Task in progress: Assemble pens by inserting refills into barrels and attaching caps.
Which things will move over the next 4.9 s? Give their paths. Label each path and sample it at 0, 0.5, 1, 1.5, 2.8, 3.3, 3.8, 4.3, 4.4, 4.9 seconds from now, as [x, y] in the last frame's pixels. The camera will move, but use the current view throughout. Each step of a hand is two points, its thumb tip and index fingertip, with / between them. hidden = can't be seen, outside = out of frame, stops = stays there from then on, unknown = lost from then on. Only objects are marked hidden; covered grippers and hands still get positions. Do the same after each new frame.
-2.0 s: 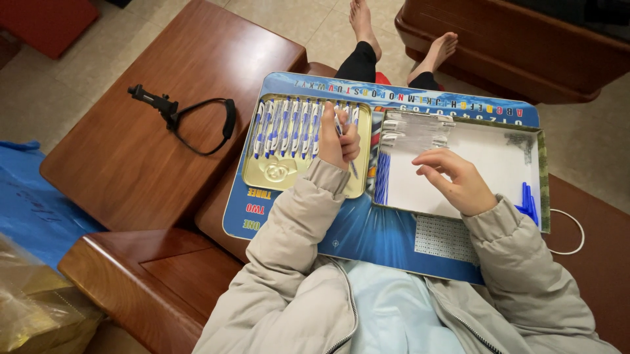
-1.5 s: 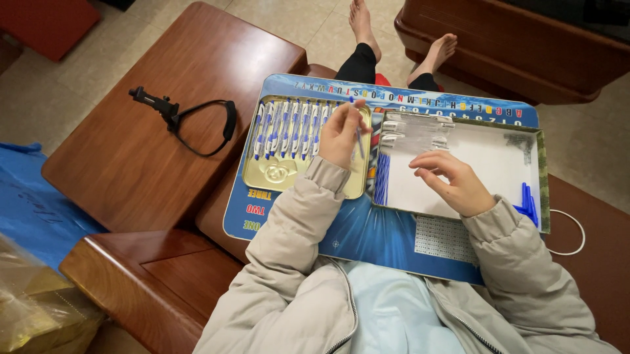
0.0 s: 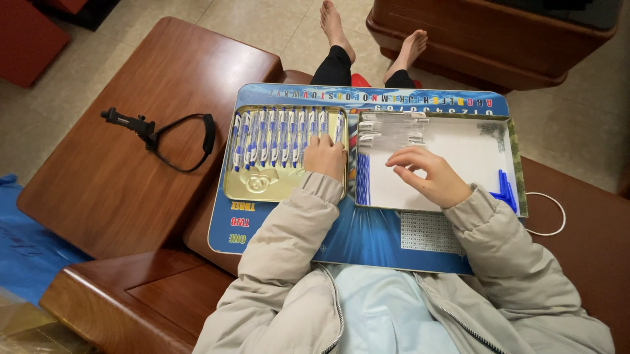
clear pen barrel with white clip: hidden hidden hidden hidden [375, 160] [350, 154] [350, 160] [361, 150] [363, 154] [376, 166]
left hand: [344, 153]/[338, 151] [340, 145]/[332, 149] [340, 147]/[330, 149] [338, 147]/[332, 148] [381, 164]/[384, 149] [343, 129]/[354, 144] [354, 137]/[359, 148] [365, 144]/[370, 141] [372, 152]/[373, 141] [386, 169]/[390, 158]
right hand: [396, 169]/[387, 163] [400, 167]/[392, 160] [391, 164]/[388, 152] [397, 164]/[397, 154] [389, 163]/[382, 157] [496, 141]/[499, 139] [494, 158]/[496, 151] [483, 152]/[479, 149] [481, 155]/[477, 149] [397, 165]/[393, 159]

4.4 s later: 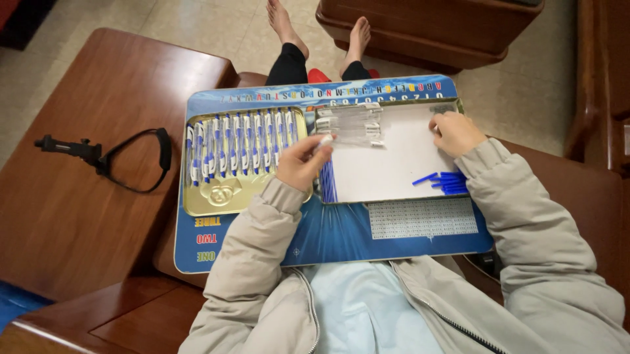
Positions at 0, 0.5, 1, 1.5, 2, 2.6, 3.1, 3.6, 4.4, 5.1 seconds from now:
clear pen barrel with white clip: [321, 148] [335, 159] [330, 156] [319, 150] [321, 152] [320, 151] [320, 152] [320, 153] [321, 159] [326, 163]
thin blue ink refill: hidden hidden hidden hidden [336, 168] [346, 162] [351, 173] [350, 154] [360, 152] [358, 153]
left hand: [329, 145]/[329, 134] [346, 161]/[348, 149] [342, 159]/[340, 146] [332, 147]/[329, 138] [333, 151]/[331, 139] [333, 150]/[332, 137] [331, 149]/[331, 137] [331, 152]/[332, 141] [335, 156]/[338, 150] [342, 163]/[340, 158]
right hand: [437, 134]/[433, 129] [355, 155]/[350, 149] [350, 152]/[346, 148] [343, 186]/[335, 178] [347, 182]/[341, 179] [356, 167]/[350, 156] [340, 175]/[343, 171] [350, 157]/[344, 151] [372, 152]/[364, 145] [368, 148]/[358, 151]

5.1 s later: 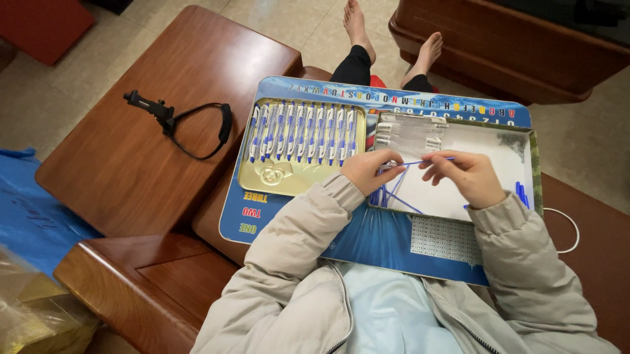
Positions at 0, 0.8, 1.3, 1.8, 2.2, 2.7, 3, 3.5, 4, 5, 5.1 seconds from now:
clear pen barrel with white clip: [386, 166] [380, 154] [378, 155] [382, 158] [383, 168] [386, 171] [383, 163] [383, 167] [323, 128] [350, 135] [358, 137]
thin blue ink refill: [421, 162] [382, 155] [379, 156] hidden hidden hidden hidden hidden hidden hidden hidden
blue plastic pen cap: hidden [478, 206] [466, 197] [423, 157] [420, 166] [416, 169] [414, 159] [404, 164] [388, 152] [359, 129] [365, 135]
left hand: [403, 169]/[400, 164] [393, 154]/[394, 146] [394, 156]/[395, 148] [402, 158]/[406, 152] [407, 168]/[409, 161] [407, 171]/[408, 166] [402, 163]/[403, 156] [405, 169]/[404, 160] [327, 115]/[340, 122] [362, 128]/[365, 121] [364, 134]/[370, 126]
right hand: [435, 159]/[422, 160] [463, 185]/[464, 182] [462, 200]/[462, 196] [421, 161]/[414, 148] [413, 168]/[411, 162] [411, 171]/[409, 169] [426, 162]/[423, 154] [412, 171]/[405, 159] [420, 167]/[409, 148] [418, 169]/[408, 157] [418, 168]/[407, 158]

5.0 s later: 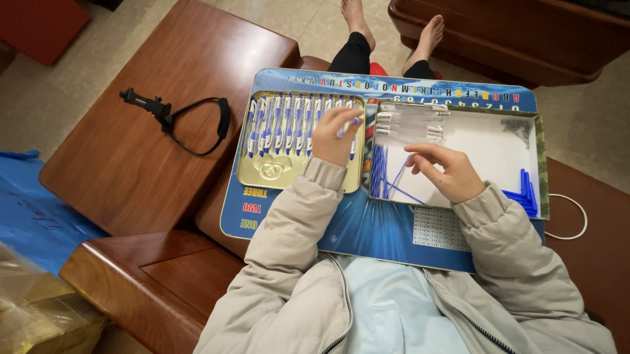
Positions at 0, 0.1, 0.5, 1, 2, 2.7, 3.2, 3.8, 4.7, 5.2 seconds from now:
clear pen barrel with white clip: [346, 127] [356, 129] [364, 140] [346, 125] [354, 114] [348, 104] [354, 110] [355, 107] hidden hidden
blue plastic pen cap: [355, 121] [363, 126] [365, 143] [351, 121] hidden hidden hidden hidden hidden hidden
clear pen barrel with white clip: hidden hidden hidden hidden hidden hidden hidden [415, 108] [394, 109] [390, 112]
left hand: [359, 119]/[361, 112] [361, 125]/[368, 117] [360, 139]/[367, 129] [359, 124]/[359, 114] [367, 115]/[359, 101] [360, 114]/[357, 111] [358, 123]/[359, 120] [361, 124]/[360, 122] [374, 114]/[375, 110] [371, 112]/[373, 105]
right hand: [417, 160]/[407, 147] [417, 159]/[406, 148] [415, 161]/[404, 155] [414, 161]/[404, 156] [416, 163]/[407, 158] [414, 165]/[403, 161] [413, 164]/[402, 159] [421, 147]/[423, 136] [492, 142]/[498, 134] [513, 137]/[510, 136]

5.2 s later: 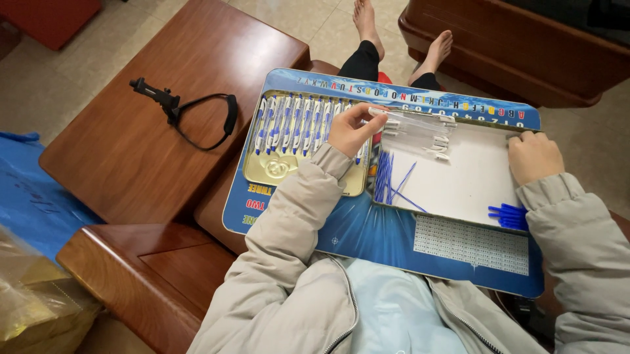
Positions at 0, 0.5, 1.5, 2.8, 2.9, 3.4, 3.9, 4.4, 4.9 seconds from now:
clear pen barrel with white clip: [402, 119] [378, 121] [412, 154] [394, 134] [396, 136] [396, 142] [404, 152] [403, 151] [390, 138]
thin blue ink refill: [405, 179] [405, 179] [405, 179] [405, 179] [407, 182] [441, 148] [459, 140] [441, 145] [410, 128]
left hand: [386, 116]/[388, 110] [382, 116]/[384, 113] [409, 155]/[428, 150] [398, 141]/[408, 125] [398, 144]/[408, 128] [404, 144]/[415, 131] [417, 155]/[419, 148] [420, 153]/[422, 144] [403, 138]/[405, 128]
right hand: [519, 151]/[516, 151] [517, 144]/[519, 152] [429, 157]/[428, 151] [429, 178]/[423, 169] [422, 182]/[416, 169] [430, 161]/[426, 150] [439, 148]/[435, 141] [427, 153]/[423, 143] [490, 202]/[496, 197]

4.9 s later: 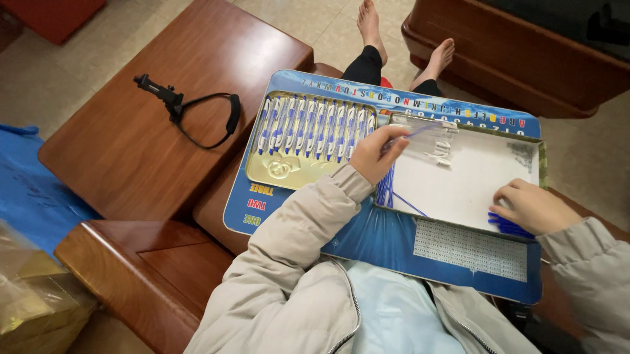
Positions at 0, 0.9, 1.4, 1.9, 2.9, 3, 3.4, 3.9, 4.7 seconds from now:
clear pen barrel with white clip: [392, 143] [392, 146] [401, 156] [399, 163] [395, 161] [395, 161] [396, 161] [381, 159] [312, 136]
thin blue ink refill: [413, 133] [395, 146] [401, 157] hidden hidden hidden hidden hidden hidden
blue plastic pen cap: hidden [504, 211] [480, 182] [431, 165] [432, 162] [432, 161] [422, 162] hidden hidden
left hand: [405, 143]/[408, 133] [408, 146]/[409, 138] [416, 158]/[422, 151] [424, 164]/[428, 158] [419, 165]/[423, 161] [419, 166]/[423, 162] [420, 163]/[421, 155] [387, 126]/[392, 150] [286, 93]/[295, 111]
right hand: [489, 209]/[496, 205] [500, 209]/[505, 212] [478, 174]/[474, 166] [439, 161]/[443, 152] [442, 164]/[442, 156] [443, 164]/[441, 157] [426, 170]/[420, 159] [428, 169]/[419, 156] [421, 171]/[411, 159]

